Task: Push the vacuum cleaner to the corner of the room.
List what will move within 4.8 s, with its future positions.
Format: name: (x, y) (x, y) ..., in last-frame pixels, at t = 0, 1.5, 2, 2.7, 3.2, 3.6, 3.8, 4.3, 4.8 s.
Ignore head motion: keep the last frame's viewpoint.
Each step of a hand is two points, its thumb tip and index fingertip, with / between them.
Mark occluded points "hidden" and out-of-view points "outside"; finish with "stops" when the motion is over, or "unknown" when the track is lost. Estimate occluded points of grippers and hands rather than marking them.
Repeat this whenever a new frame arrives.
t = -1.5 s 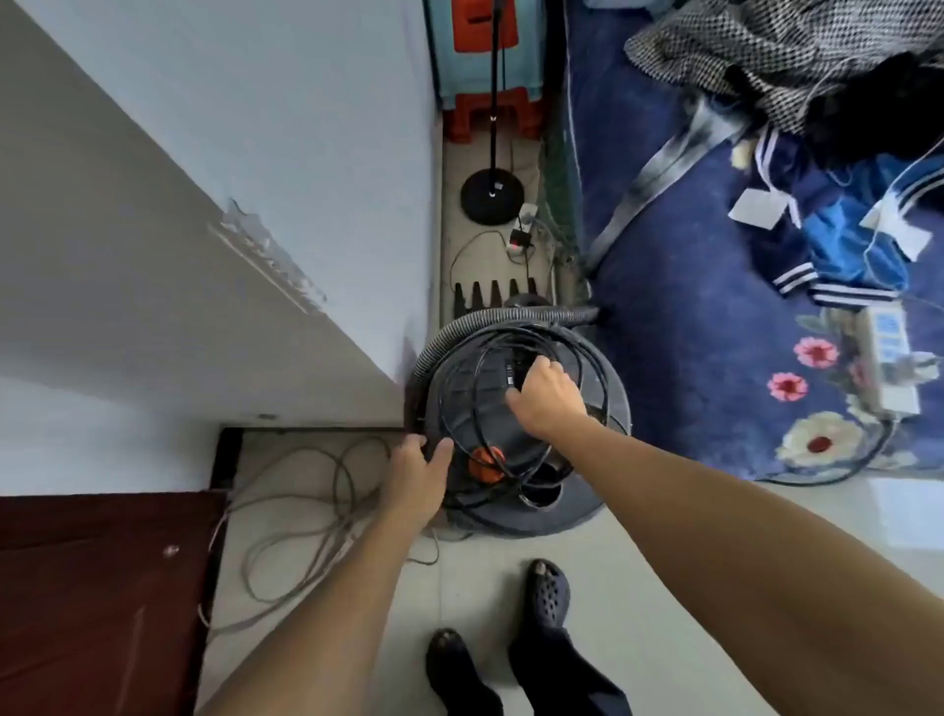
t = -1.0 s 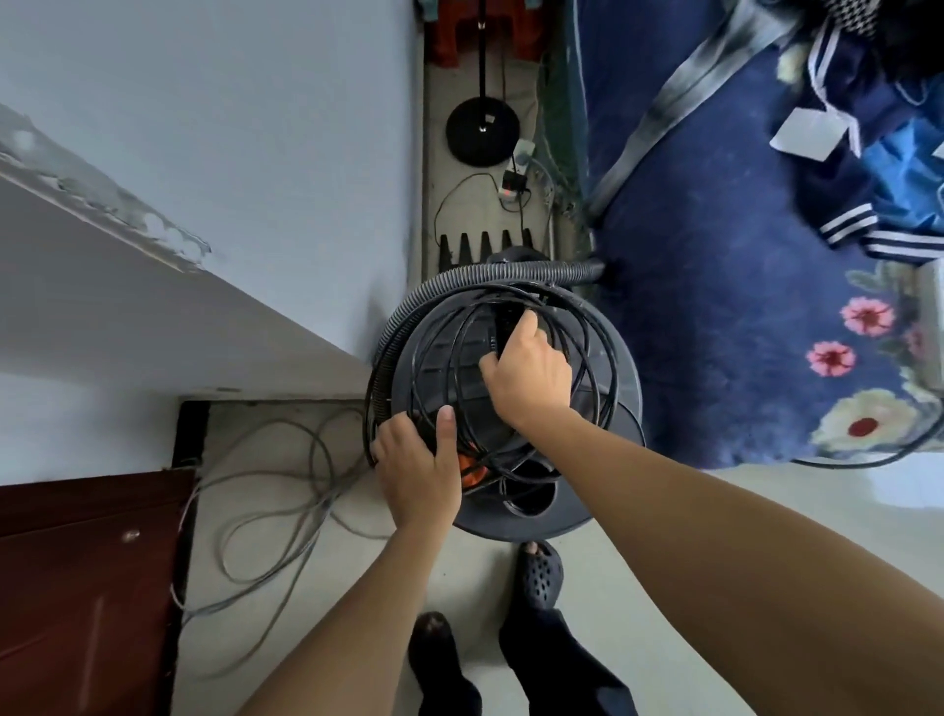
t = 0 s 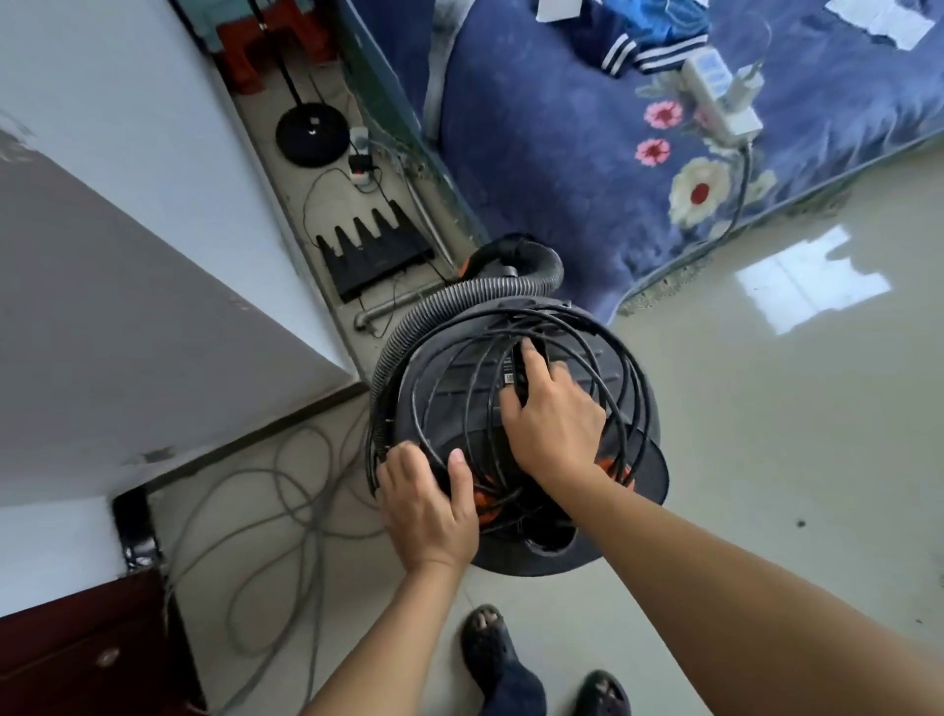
gray canister vacuum cleaner: (519, 433) (692, 473) (747, 412) (870, 347) (890, 293) (923, 261) outside outside outside
left hand: (451, 452)/(427, 465) (760, 425)/(717, 436) (877, 311)/(819, 330) outside outside outside outside outside outside
right hand: (512, 376)/(532, 329) (845, 430)/(882, 414) outside outside outside outside outside outside outside

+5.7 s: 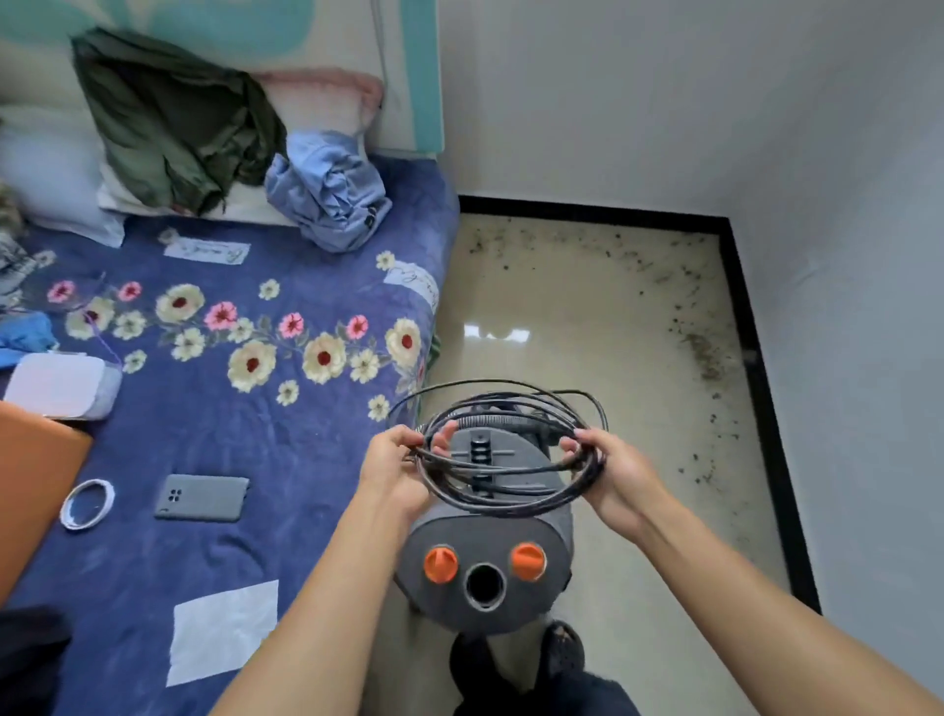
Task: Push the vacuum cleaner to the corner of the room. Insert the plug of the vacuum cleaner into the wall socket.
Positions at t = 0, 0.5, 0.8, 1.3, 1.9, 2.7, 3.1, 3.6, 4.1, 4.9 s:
black power cord with plug: (501, 465) (525, 372) (543, 316) (533, 256) (615, 233) (625, 115) (611, 113) (650, 151) (706, 204) (694, 281)
left hand: (428, 444)/(442, 432) (477, 332)/(472, 316) (559, 261)/(560, 258) (556, 198)/(558, 197) (511, 182)/(499, 194) (632, 120)/(603, 88) (623, 86)/(618, 93) (665, 61)/(651, 79) (715, 118)/(694, 119) (680, 233)/(671, 234)
right hand: (574, 439)/(575, 437) (663, 362)/(669, 371) (750, 245)/(772, 274) (737, 126)/(759, 148) outside/(718, 15) outside outside (800, 110)/(787, 111) (821, 182)/(811, 175) (774, 267)/(771, 273)

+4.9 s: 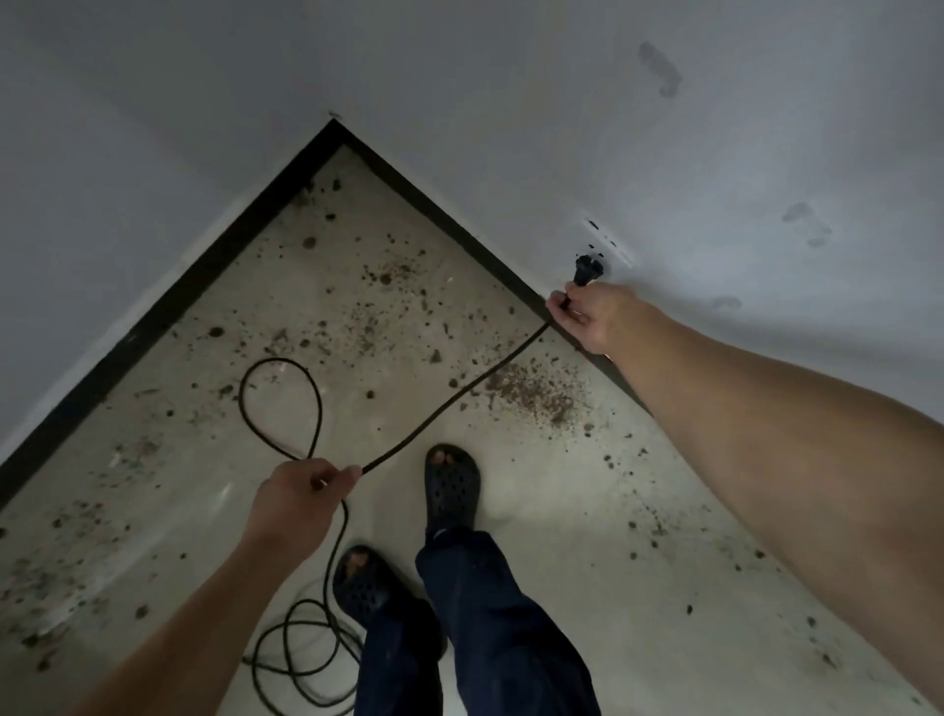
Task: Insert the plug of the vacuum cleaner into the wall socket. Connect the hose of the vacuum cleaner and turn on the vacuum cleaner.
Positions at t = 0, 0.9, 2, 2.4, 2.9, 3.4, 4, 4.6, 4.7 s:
black power cord with plug: (450, 402) (464, 393) (376, 506) (336, 668) outside outside stops
left hand: (356, 464)/(344, 499) (372, 443)/(364, 463) (264, 645)/(259, 656) outside outside outside outside outside outside
right hand: (558, 291)/(556, 293) (572, 267)/(567, 275) (380, 538)/(341, 485) (388, 638)/(441, 628) outside outside outside outside outside

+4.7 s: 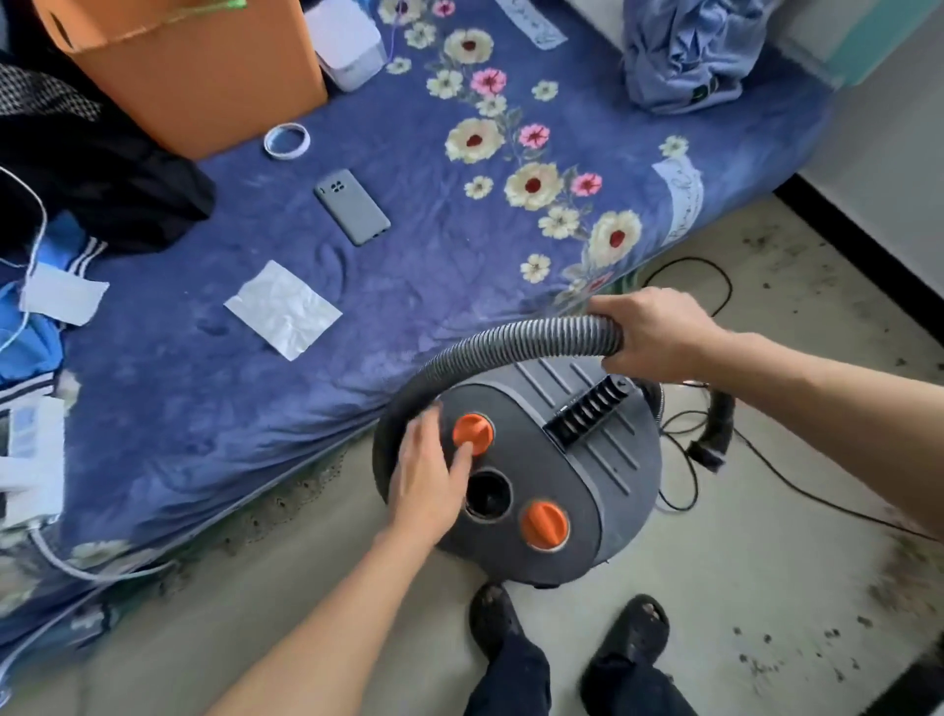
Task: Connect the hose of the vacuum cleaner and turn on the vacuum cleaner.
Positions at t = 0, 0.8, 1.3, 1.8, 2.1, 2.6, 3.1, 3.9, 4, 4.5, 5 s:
ribbed vacuum hose with black and orange handle: (516, 340) (637, 523) (682, 438) (879, 415) (732, 366) (589, 456) (601, 440) (679, 435) (679, 434) (684, 437) (703, 470)
left hand: (468, 447)/(444, 413) outside/(695, 705) (675, 403)/(725, 439) (725, 286)/(725, 299) (618, 370)/(619, 374) (527, 588)/(517, 599) (494, 548)/(495, 554) (498, 556)/(501, 571) (500, 554)/(503, 569) (505, 555)/(509, 570) (512, 572)/(515, 584)
right hand: (607, 357)/(591, 332) (762, 523)/(759, 530) outside outside (924, 365)/outside (683, 441)/(679, 427) (528, 462)/(512, 452) (463, 435)/(480, 421) (463, 436)/(482, 417) (520, 493)/(546, 478) (545, 498)/(574, 501)

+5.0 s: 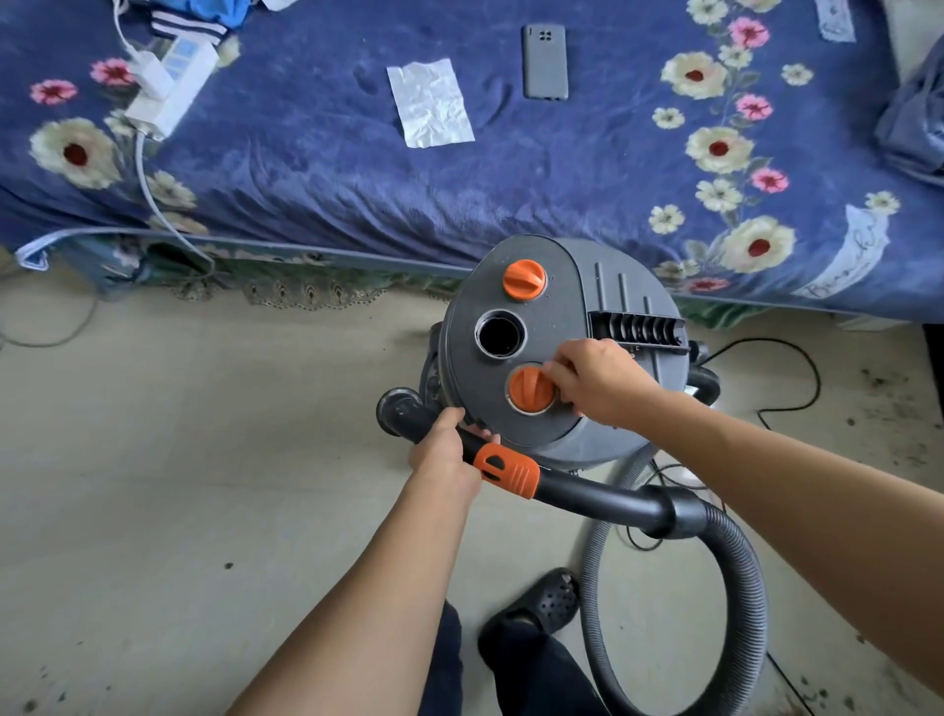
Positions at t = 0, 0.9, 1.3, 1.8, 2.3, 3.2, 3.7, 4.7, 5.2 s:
gray canister vacuum cleaner: (558, 348) (558, 348) (558, 348) (558, 348) (558, 348) (558, 348) (558, 348) (566, 353) (491, 379)
ribbed vacuum hose with black and orange handle: (671, 512) (666, 517) (674, 531) (647, 538) (762, 501) outside outside outside (814, 549)
left hand: (472, 410)/(465, 426) (470, 410)/(463, 427) (476, 403)/(469, 416) (462, 389)/(458, 404) (549, 386)/(528, 414) (816, 668)/(790, 666) outside (705, 393)/(702, 345) (605, 458)/(629, 405)
right hand: (546, 364)/(568, 385) (521, 385)/(553, 377) (601, 351)/(595, 369) (584, 422)/(595, 456) (726, 524)/(768, 533) outside unknown

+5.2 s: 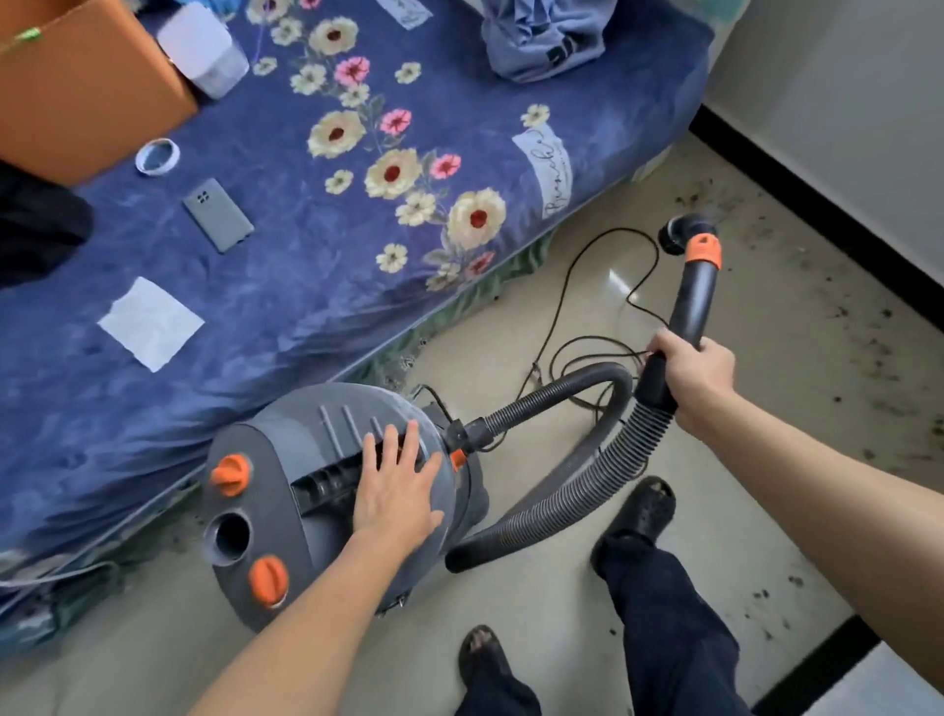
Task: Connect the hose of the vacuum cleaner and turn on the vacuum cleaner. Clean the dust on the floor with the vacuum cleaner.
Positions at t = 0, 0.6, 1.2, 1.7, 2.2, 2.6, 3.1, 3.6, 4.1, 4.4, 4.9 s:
gray canister vacuum cleaner: (332, 509) (242, 572) (280, 505) (280, 505) (280, 505) (280, 505) hidden hidden hidden hidden hidden
ribbed vacuum hose with black and orange handle: (627, 450) (634, 567) (898, 466) outside (903, 220) (824, 192) (779, 187) (682, 206) (689, 187) (673, 219) (664, 233)
left hand: (445, 505)/(439, 444) (365, 599)/(373, 542) (755, 573)/(749, 549) (886, 305)/(891, 285) (714, 260)/(718, 242) (796, 216)/(796, 203) (779, 218)/(763, 194) (676, 232)/(669, 219) (694, 210)/(683, 199) (678, 244)/(669, 232) (670, 259)/(663, 246)
right hand: (648, 342)/(656, 348) (627, 447)/(645, 442) outside outside outside (854, 152)/(871, 150) (801, 135)/(808, 133) (685, 182)/(688, 182) (686, 165)/(690, 162) (666, 198)/(670, 195) (660, 209)/(663, 209)

